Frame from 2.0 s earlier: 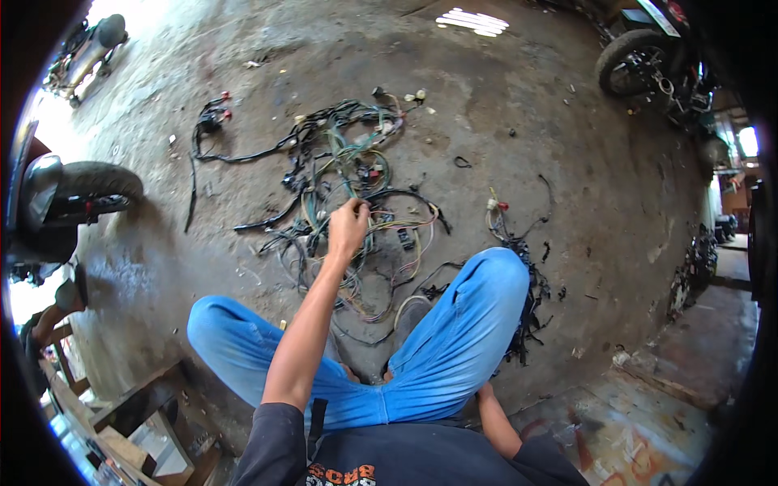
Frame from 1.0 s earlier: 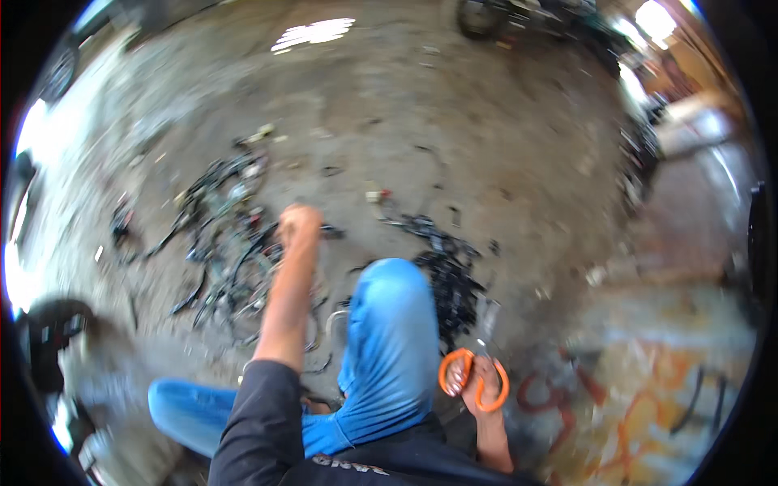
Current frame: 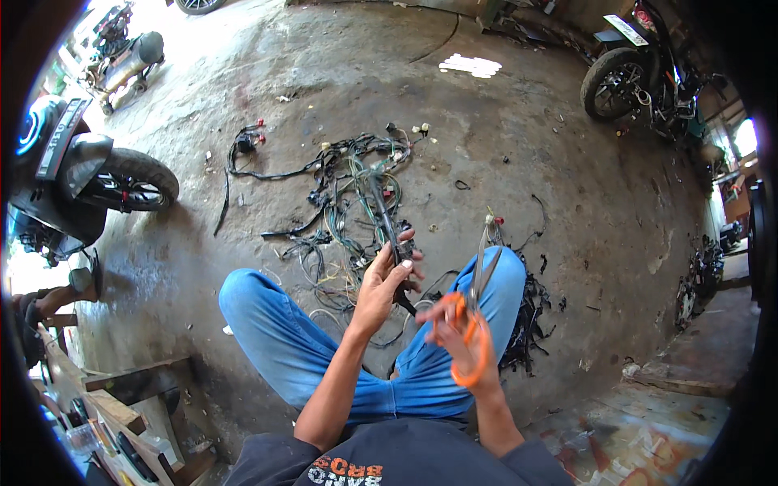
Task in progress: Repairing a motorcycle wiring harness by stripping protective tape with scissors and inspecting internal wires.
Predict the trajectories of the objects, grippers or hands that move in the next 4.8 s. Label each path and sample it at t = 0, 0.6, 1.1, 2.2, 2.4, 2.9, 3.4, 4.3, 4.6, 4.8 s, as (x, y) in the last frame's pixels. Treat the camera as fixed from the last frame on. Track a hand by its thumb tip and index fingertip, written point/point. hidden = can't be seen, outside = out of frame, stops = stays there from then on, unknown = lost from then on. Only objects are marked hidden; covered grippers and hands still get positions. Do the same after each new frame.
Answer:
orange-handled scissors: (469, 313) (456, 314) (449, 359) (470, 372) (473, 370) (484, 365) (491, 368) (474, 377) (471, 370) (471, 364)
black-taped wiring harness: (393, 243) (388, 274) (430, 268) (465, 284) (467, 285) (476, 286) (469, 285) (478, 287) stops
left hand: (411, 264)/(410, 236) (377, 269)/(399, 248) (426, 284)/(438, 263) (465, 310)/(473, 278) (469, 308)/(475, 278) (478, 317)/(483, 288) (462, 310)/(479, 280) (462, 322)/(466, 309) stops
right hand: (435, 330)/(448, 318) (435, 314)/(435, 320) (451, 360)/(427, 366) (476, 374)/(451, 390) (480, 369)/(454, 386) (501, 362)/(463, 382) (515, 367)/(466, 388) (483, 371)/(454, 394) (482, 365)/(453, 386) (478, 360)/(452, 380)

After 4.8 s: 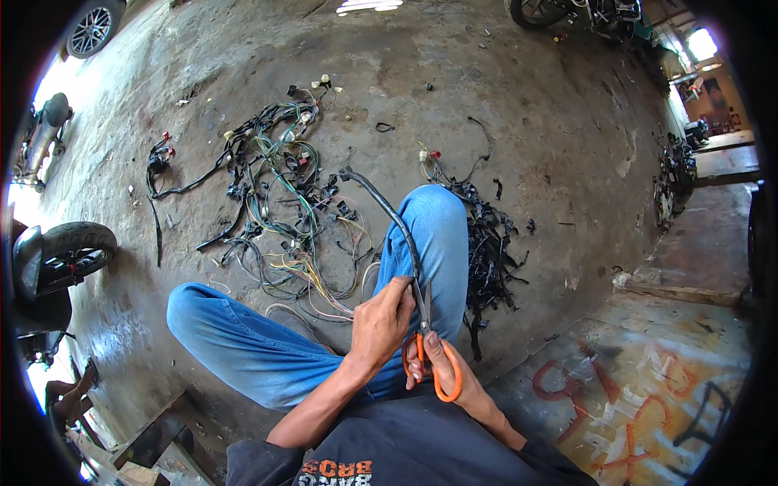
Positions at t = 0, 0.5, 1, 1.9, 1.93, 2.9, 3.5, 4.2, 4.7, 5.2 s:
orange-handled scissors: (427, 338) (433, 334) (427, 336) (416, 347) (416, 346) (392, 333) (384, 342) (378, 339) (379, 342) (417, 346)
black-taped wiring harness: (412, 245) (408, 244) (405, 243) (396, 244) (398, 244) (363, 229) (331, 235) (326, 221) (315, 225) (405, 232)
left hand: (408, 293)/(407, 282) (409, 299)/(408, 287) (404, 301)/(403, 289) (401, 289)/(412, 294) (402, 289)/(413, 294) (373, 285)/(379, 283) (351, 302)/(350, 305) (321, 271)/(354, 280) (329, 287)/(335, 288) (400, 304)/(387, 297)
right hand: (433, 333)/(412, 358) (428, 322)/(419, 346) (422, 327)/(419, 353) (447, 341)/(412, 373) (445, 344)/(412, 373) (422, 322)/(388, 360) (420, 323)/(388, 376) (417, 323)/(390, 376) (418, 330)/(386, 378) (442, 343)/(411, 376)

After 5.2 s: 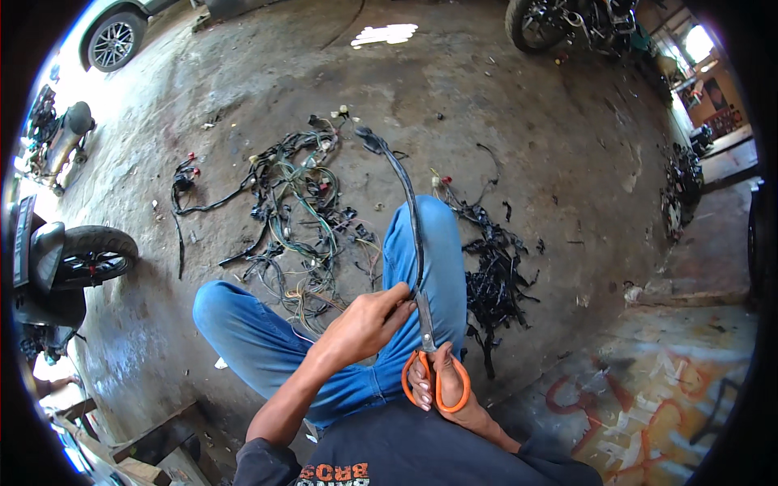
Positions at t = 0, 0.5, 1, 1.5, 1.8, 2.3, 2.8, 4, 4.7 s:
orange-handled scissors: (429, 349) (440, 340) (438, 332) (440, 322) (440, 319) (429, 333) (421, 347) (413, 343) (413, 343)
black-taped wiring harness: (418, 243) (423, 239) (422, 236) (420, 233) (418, 232) (378, 231) (364, 244) (365, 247) (371, 249)
left hand: (413, 308)/(401, 303) (425, 308)/(416, 303) (424, 309)/(417, 302) (419, 317)/(420, 299) (415, 313)/(414, 298) (319, 191)/(363, 169) (323, 175)/(351, 187) (328, 176)/(356, 192) (337, 182)/(360, 198)
right hand: (452, 344)/(424, 379) (464, 332)/(433, 364) (457, 327)/(432, 357) (460, 317)/(433, 348) (459, 318)/(435, 346) (461, 317)/(432, 361) (449, 324)/(434, 373) (426, 343)/(415, 366) (427, 345)/(417, 366)

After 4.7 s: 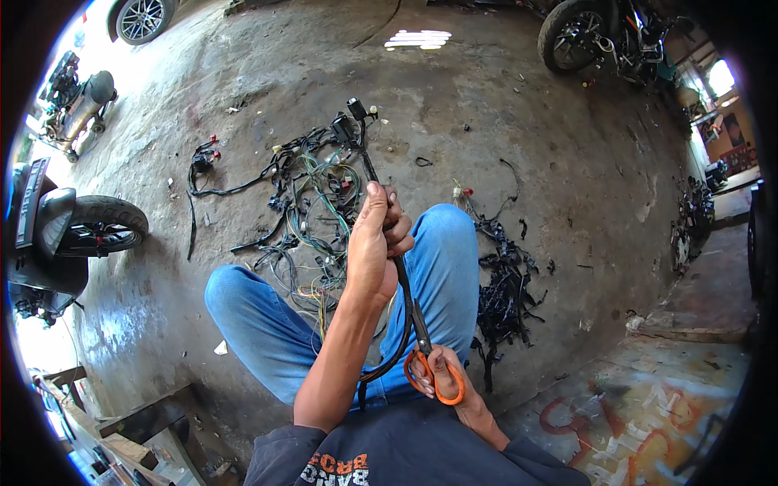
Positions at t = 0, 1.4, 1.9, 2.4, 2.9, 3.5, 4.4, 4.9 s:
orange-handled scissors: (425, 351) (441, 342) (445, 342) (432, 346) (433, 344) (438, 339) (444, 343) (447, 344)
black-taped wiring harness: (397, 255) (398, 258) (389, 261) (388, 258) (396, 260) (409, 244) (444, 251) (454, 255)
left hand: (371, 184)/(392, 203) (362, 172)/(384, 190) (321, 171)/(355, 183) (340, 180)/(369, 195) (362, 186)/(386, 200) (393, 222)/(418, 216) (437, 307)/(435, 305) (443, 309)/(432, 305)
right hand: (440, 354)/(425, 373) (429, 351)/(430, 356) (416, 349)/(443, 316) (423, 342)/(401, 347) (426, 335)/(398, 347) (443, 331)/(407, 340) (474, 328)/(426, 348) (468, 331)/(434, 348)

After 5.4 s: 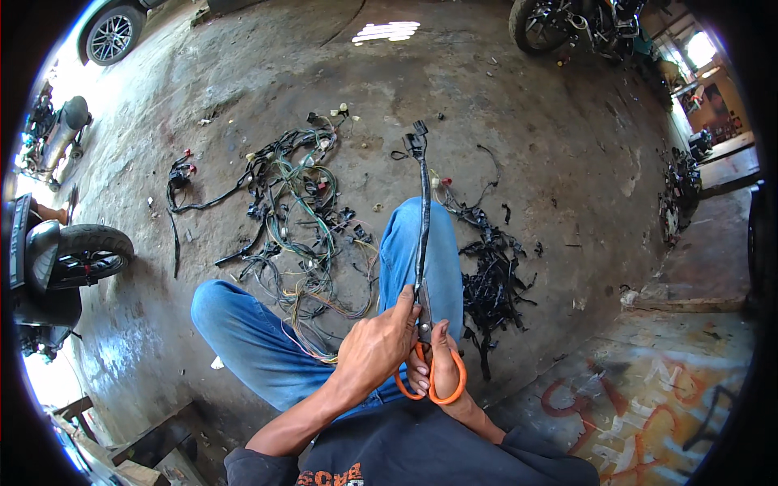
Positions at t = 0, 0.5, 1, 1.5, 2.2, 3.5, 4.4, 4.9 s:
orange-handled scissors: (427, 343) (428, 338) (438, 336) (436, 332) (440, 331) (411, 331) (431, 333) (441, 339)
black-taped wiring harness: (422, 247) (420, 243) (422, 243) (423, 242) (424, 241) (404, 232) (398, 236) (399, 238)
left hand: (418, 318)/(407, 290) (419, 315)/(404, 290) (422, 317)/(408, 292) (424, 316)/(409, 293) (397, 310)/(392, 284) (394, 268)/(406, 278) (389, 290)/(381, 303) (378, 295)/(397, 307)
right hand: (447, 323)/(416, 351) (451, 313)/(421, 349) (461, 307)/(421, 338) (459, 304)/(421, 335) (459, 302)/(426, 338) (405, 313)/(404, 332) (449, 300)/(417, 342) (455, 305)/(431, 357)

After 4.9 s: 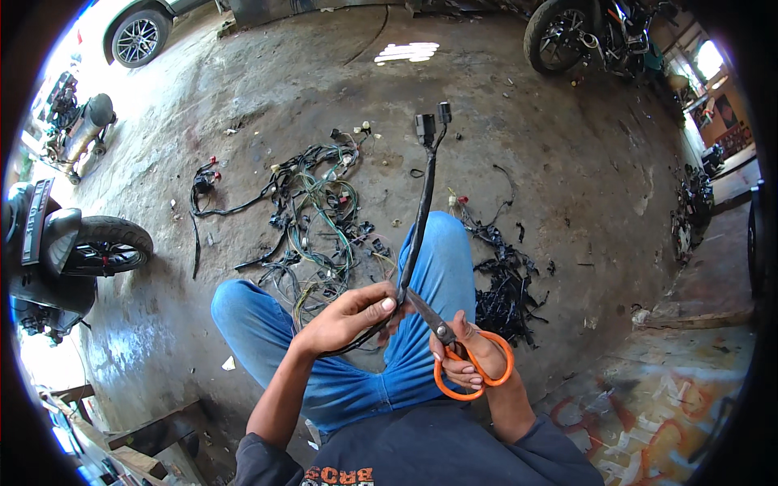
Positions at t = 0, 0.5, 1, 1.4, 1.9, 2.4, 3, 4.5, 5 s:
orange-handled scissors: (452, 343) (431, 348) (419, 354) (426, 356) (425, 358) (445, 340) (472, 314) (459, 315) (447, 321)
black-taped wiring harness: (416, 245) (394, 251) (377, 260) (373, 262) (372, 267) (375, 270) (407, 267) (396, 282) (398, 283)
left hand: (395, 298)/(411, 311) (387, 198)/(401, 237) (354, 204)/(373, 235) (341, 211)/(366, 234) (342, 211)/(361, 231) (344, 216)/(360, 231) (414, 288)/(418, 269) (410, 303)/(403, 271) (406, 299)/(401, 273)
right hand: (466, 310)/(442, 360) (450, 328)/(417, 362) (436, 350)/(397, 359) (420, 360)/(406, 358) (429, 362)/(406, 370) (408, 339)/(416, 330) (451, 314)/(452, 305) (451, 315)/(450, 309) (446, 317)/(442, 312)

